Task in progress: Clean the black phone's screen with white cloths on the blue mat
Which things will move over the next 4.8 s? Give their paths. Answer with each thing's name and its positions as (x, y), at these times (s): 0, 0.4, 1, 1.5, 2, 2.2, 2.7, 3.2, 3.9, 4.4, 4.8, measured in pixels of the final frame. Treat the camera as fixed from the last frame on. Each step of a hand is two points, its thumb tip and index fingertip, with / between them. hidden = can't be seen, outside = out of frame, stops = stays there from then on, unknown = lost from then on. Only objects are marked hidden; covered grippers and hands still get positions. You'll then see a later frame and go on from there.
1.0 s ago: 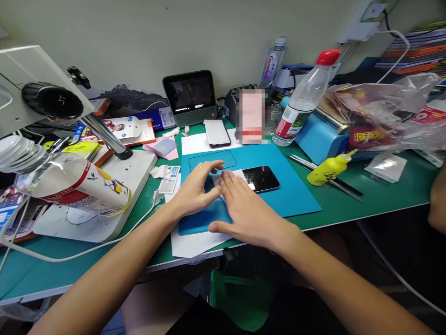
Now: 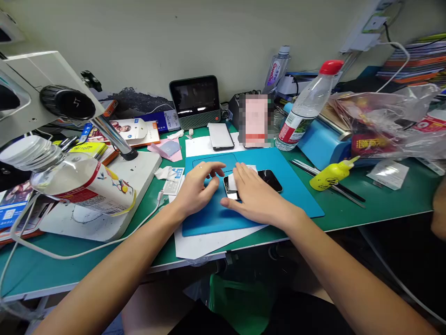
white cleaning cloth: (238, 178) (232, 197) (264, 180) (227, 185) (244, 197) (268, 193) (260, 178) (231, 184) (233, 196) (264, 194) (268, 187)
left hand: (216, 177)/(227, 168) (216, 175)/(224, 167) (217, 176)/(225, 167) (213, 179)/(224, 167) (211, 181)/(222, 168) (215, 181)/(225, 170) (217, 180)/(225, 170) (215, 172)/(223, 167) (220, 185)/(229, 171) stops
right hand: (220, 201)/(232, 168) (221, 240)/(225, 191) (255, 199)/(262, 170) (208, 214)/(220, 176) (235, 236)/(238, 192) (264, 230)/(264, 188) (252, 194)/(257, 168) (210, 209)/(224, 176) (220, 235)/(226, 193) (256, 235)/(259, 189) (260, 216)/(265, 178)

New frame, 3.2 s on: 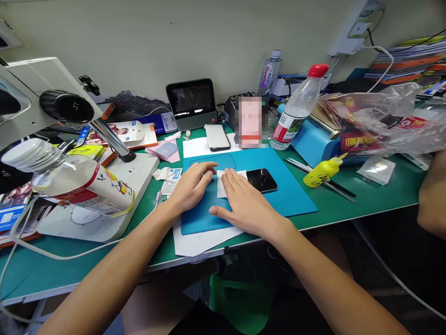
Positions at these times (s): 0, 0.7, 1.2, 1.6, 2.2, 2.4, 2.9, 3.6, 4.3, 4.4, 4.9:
white cleaning cloth: (226, 182) (228, 194) (258, 192) (262, 184) (255, 177) (230, 181) (226, 197) (262, 188) (224, 183) (225, 191) (261, 189)
left hand: (210, 171)/(218, 166) (216, 184)/(224, 170) (216, 186)/(225, 171) (215, 185)/(225, 171) (211, 179)/(218, 158) (207, 182)/(218, 164) (207, 184)/(218, 170) (226, 192)/(225, 171) (209, 178)/(220, 171) (209, 179)/(220, 173) (214, 180)/(222, 173)
right hand: (206, 207)/(220, 175) (216, 232)/(222, 191) (251, 231)/(253, 186) (254, 213)/(259, 176) (242, 197)/(250, 167) (218, 208)/(225, 173) (214, 236)/(219, 190) (257, 216)/(258, 177) (207, 213)/(216, 175) (209, 226)/(218, 182) (258, 219)/(258, 179)

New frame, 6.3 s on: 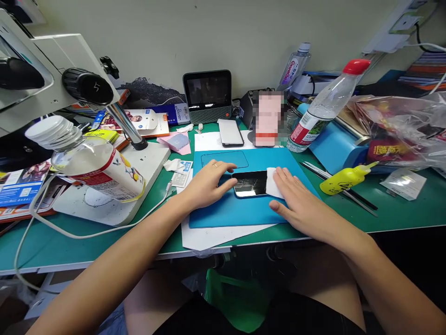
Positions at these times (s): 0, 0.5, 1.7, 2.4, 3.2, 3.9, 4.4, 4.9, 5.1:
white cleaning cloth: (275, 182) (230, 183) (232, 189) (273, 183) (248, 188) (259, 154) (265, 154) stops
clear black-edged screen protector: (225, 161) (225, 161) (225, 161) (225, 161) (225, 161) (228, 160) (261, 163) (271, 167) (267, 169)
left hand: (235, 180)/(237, 169) (228, 170)/(233, 164) (228, 169)/(232, 164) (222, 169)/(230, 162) (218, 170)/(210, 149) (224, 166)/(211, 153) (251, 164)/(238, 163) (279, 171)/(264, 155) (271, 178)/(262, 153)
right hand: (267, 203)/(271, 171) (214, 218)/(225, 176) (218, 221)/(227, 180) (269, 204)/(268, 171) (250, 200)/(241, 186) (274, 147)/(265, 141) (328, 161)/(270, 139) (282, 169)/(266, 136) (274, 170)/(269, 135)

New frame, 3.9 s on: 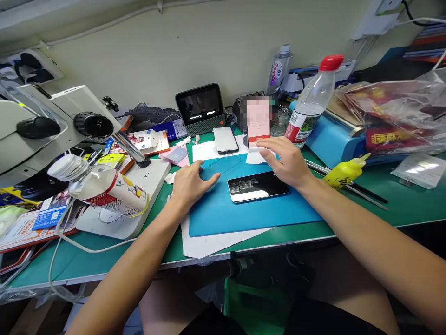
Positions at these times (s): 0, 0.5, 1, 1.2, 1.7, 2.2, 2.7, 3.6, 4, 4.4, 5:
clear black-edged screen protector: (223, 167) (251, 168) (262, 170) (259, 173) (250, 178) (252, 184) (252, 185) (256, 185) stops
left hand: (219, 174)/(206, 163) (238, 171)/(229, 171) (267, 175)/(253, 160) (261, 182)/(250, 159) (236, 198)/(230, 165) (238, 201)/(235, 178) stops
right hand: (260, 152)/(253, 146) (305, 161)/(255, 145) (265, 173)/(251, 143) (260, 174)/(253, 142) (258, 190)/(246, 165) (259, 196)/(244, 169) (259, 197)/(243, 171) (272, 195)/(260, 162) (273, 195)/(270, 158) (274, 195)/(271, 162) (274, 195)/(270, 162)

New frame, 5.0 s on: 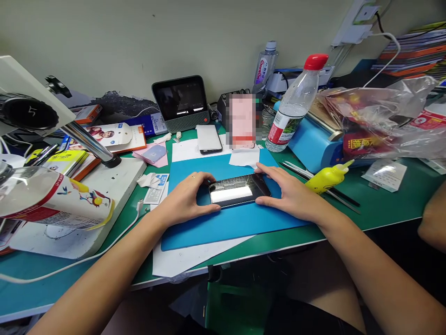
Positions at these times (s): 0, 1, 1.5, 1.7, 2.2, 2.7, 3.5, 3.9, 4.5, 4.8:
clear black-edged screen protector: (238, 189) (237, 189) (237, 188) (237, 188) (233, 191) (231, 192) (231, 192) (230, 193) (227, 196) (227, 196)
left hand: (220, 207)/(216, 181) (219, 209)/(217, 178) (218, 208)/(217, 179) (217, 206)/(217, 180) (212, 209)/(214, 180) stops
right hand: (255, 197)/(253, 163) (254, 198)/(251, 163) (261, 194)/(252, 165) (265, 195)/(252, 166) (257, 200)/(248, 168) (257, 201)/(247, 172) (258, 202)/(254, 187) (257, 202)/(255, 190) (259, 188)/(254, 176) (247, 162)/(246, 156)

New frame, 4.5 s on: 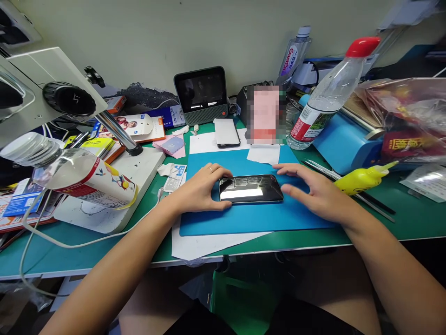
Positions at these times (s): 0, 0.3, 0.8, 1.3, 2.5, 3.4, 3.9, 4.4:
white cleaning cloth: (263, 154) (263, 154) (267, 155) (267, 179) (212, 183) (234, 175) (222, 187) (219, 205)
left hand: (232, 204)/(235, 179) (232, 204)/(234, 176) (232, 205)/(233, 178) (233, 206)/(232, 178) (202, 172)/(215, 168) (224, 176)/(231, 169) (204, 166)/(216, 166) (201, 164)/(211, 164)
right hand: (281, 186)/(276, 174) (268, 158)/(267, 153) (277, 154)/(276, 158) (276, 177)/(279, 181) (217, 177)/(222, 180) (245, 175)/(241, 174) (235, 204)/(224, 188) (231, 227)/(222, 206)

